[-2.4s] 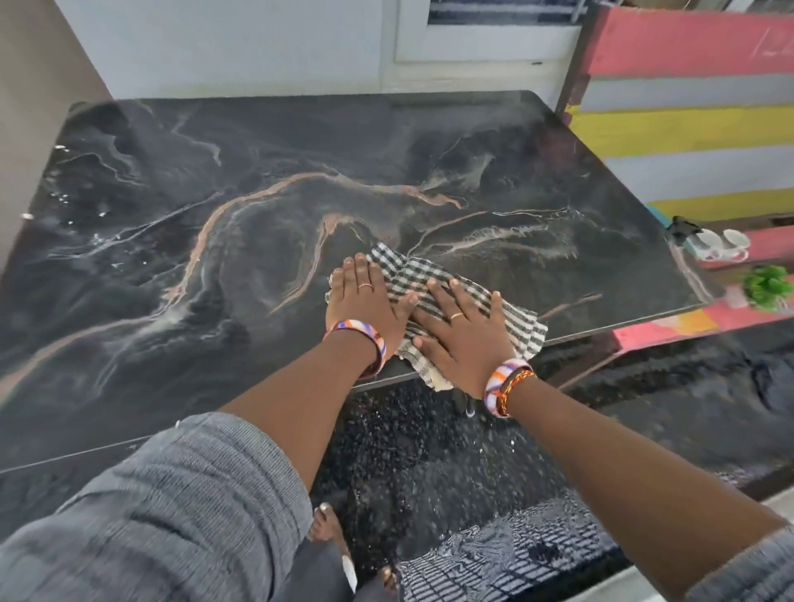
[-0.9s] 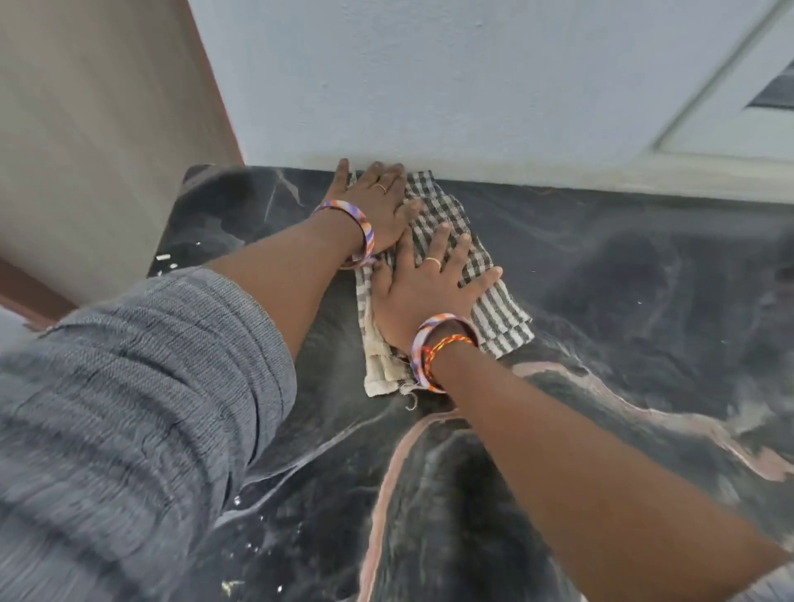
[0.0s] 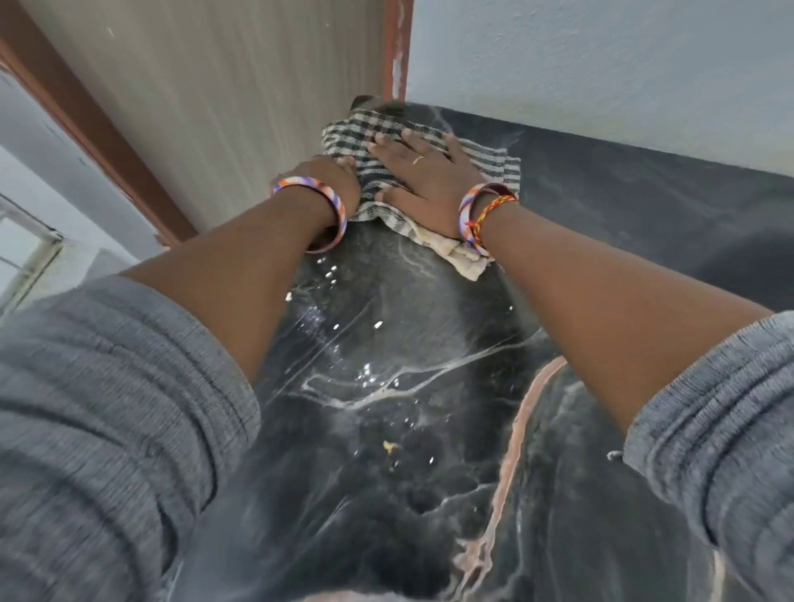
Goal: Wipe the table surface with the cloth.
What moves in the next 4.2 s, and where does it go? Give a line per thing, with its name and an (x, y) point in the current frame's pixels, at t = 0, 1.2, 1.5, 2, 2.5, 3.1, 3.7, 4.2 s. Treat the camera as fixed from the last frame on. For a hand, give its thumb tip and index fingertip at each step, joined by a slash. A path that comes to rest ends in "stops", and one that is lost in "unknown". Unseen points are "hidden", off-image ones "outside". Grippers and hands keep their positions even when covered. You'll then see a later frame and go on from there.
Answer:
black and white checkered cloth: (422, 186) (361, 484) outside outside outside outside outside outside
left hand: (334, 164)/(319, 172) (251, 451)/(218, 439) (199, 585)/(170, 555) outside outside outside outside outside
right hand: (377, 186)/(372, 136) (296, 530)/(294, 428) outside/(248, 568) outside outside outside outside outside

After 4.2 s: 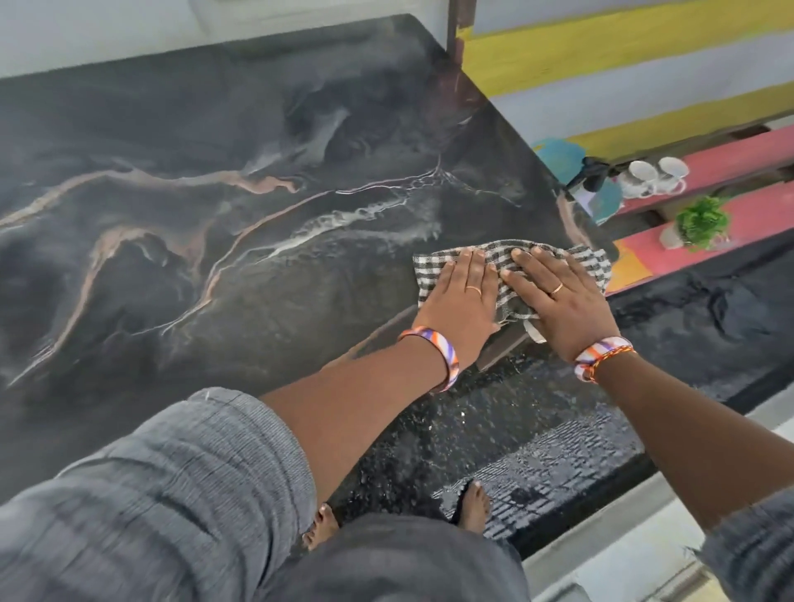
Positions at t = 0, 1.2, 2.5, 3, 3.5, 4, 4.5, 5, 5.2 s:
black and white checkered cloth: (509, 279) (368, 488) (290, 578) (298, 557) (171, 171) (320, 293) (301, 227) (364, 76) (407, 67)
left hand: (494, 313)/(489, 254) (343, 468)/(373, 405) (226, 592)/(234, 567) (241, 589)/(255, 573) (162, 193)/(156, 188) (211, 308)/(214, 318) (218, 201)/(230, 199) (290, 75)/(285, 65) (310, 69)/(307, 61)
right hand: (529, 308)/(508, 267) (382, 477)/(360, 448) (333, 540)/(349, 502) (338, 494)/(361, 460) (256, 83)/(209, 73) (311, 267)/(335, 208) (258, 213)/(235, 185) (347, 48)/(341, 28) (401, 35)/(407, 22)

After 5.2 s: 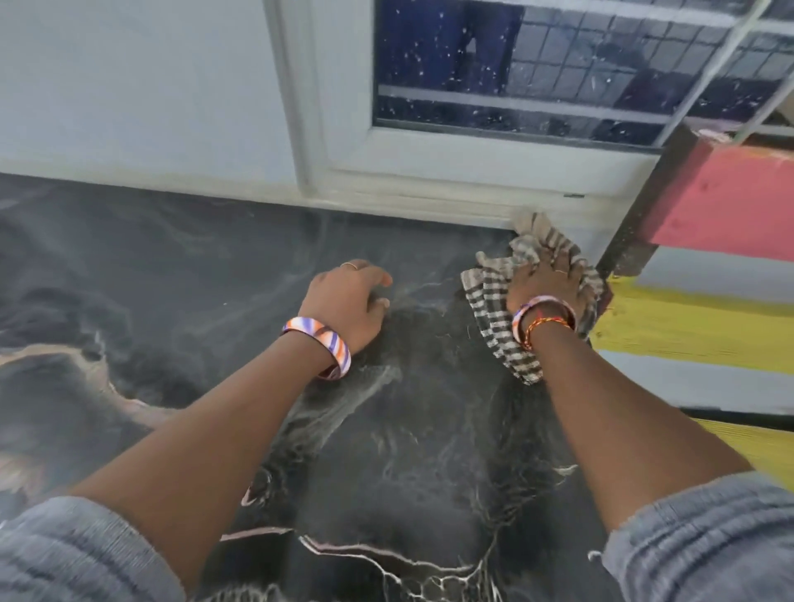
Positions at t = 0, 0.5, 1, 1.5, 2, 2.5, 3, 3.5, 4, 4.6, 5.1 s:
black and white checkered cloth: (524, 298) (354, 285) (66, 239) outside (219, 388) outside outside outside outside outside outside
left hand: (381, 295)/(387, 277) (230, 250)/(245, 233) outside outside outside/(5, 351) outside/(242, 588) outside outside outside outside outside
right hand: (529, 266)/(545, 247) (328, 254)/(345, 229) (11, 210)/(59, 181) outside (177, 360)/(203, 315) outside outside outside outside outside outside

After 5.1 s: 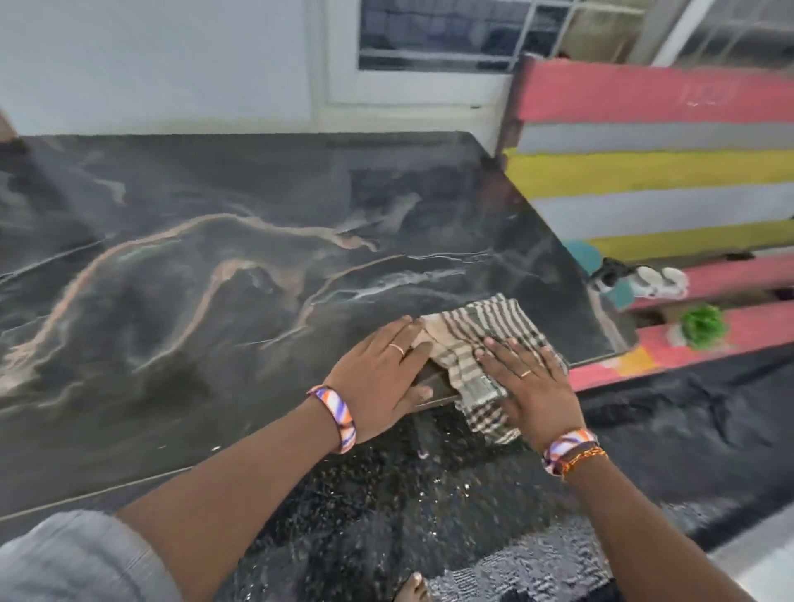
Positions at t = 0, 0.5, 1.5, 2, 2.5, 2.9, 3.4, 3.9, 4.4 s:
black and white checkered cloth: (491, 357) (588, 326) (469, 163) (318, 168) (38, 163) outside outside (28, 452) (403, 381)
left hand: (422, 383)/(410, 357) (500, 284)/(478, 273) (412, 158)/(405, 146) (234, 164)/(226, 151) outside outside outside outside (374, 410)/(381, 368)
right hand: (499, 402)/(477, 361) (584, 314)/(595, 293) (458, 150)/(464, 141) (281, 157)/(281, 141) outside outside outside (28, 505)/outside (443, 419)/(379, 406)

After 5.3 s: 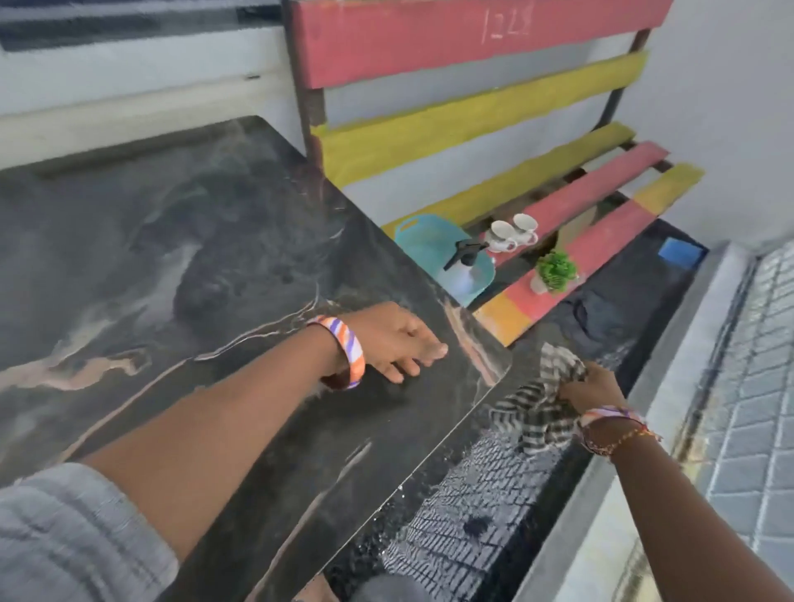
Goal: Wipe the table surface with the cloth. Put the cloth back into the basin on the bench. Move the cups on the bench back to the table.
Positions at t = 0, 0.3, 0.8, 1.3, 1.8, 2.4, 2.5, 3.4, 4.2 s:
black and white checkered cloth: (541, 400) (577, 328) (583, 245) (517, 162) (445, 194) (440, 219) (438, 229) (426, 250) (439, 243)
left hand: (440, 348)/(436, 355) (566, 286)/(553, 315) (587, 214)/(575, 230) (564, 109)/(509, 137) (437, 198)/(403, 175) (419, 186)/(398, 211) (436, 213)/(392, 229) (430, 267)/(429, 277) (515, 205)/(503, 208)
right hand: (566, 393)/(561, 385) (585, 329)/(566, 277) (635, 241)/(575, 262) (531, 167)/(510, 192) (465, 197)/(451, 189) (447, 203)/(438, 206) (452, 220)/(443, 206) (452, 256)/(438, 263) (520, 230)/(507, 208)

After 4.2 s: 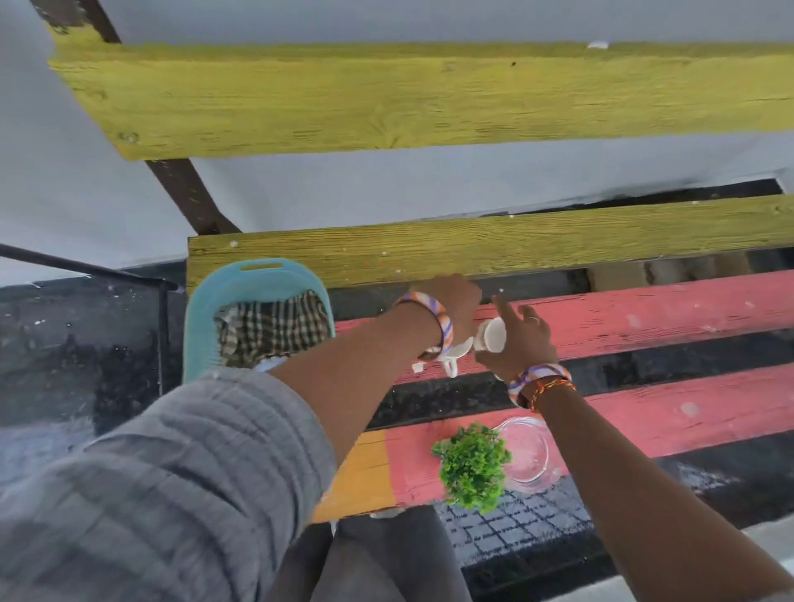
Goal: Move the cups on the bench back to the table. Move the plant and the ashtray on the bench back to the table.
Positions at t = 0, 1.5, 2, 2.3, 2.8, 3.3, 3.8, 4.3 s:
white ceramic cup: (493, 336) outside hidden hidden hidden hidden hidden hidden
right hand: (477, 353)/(494, 298) outside outside unknown

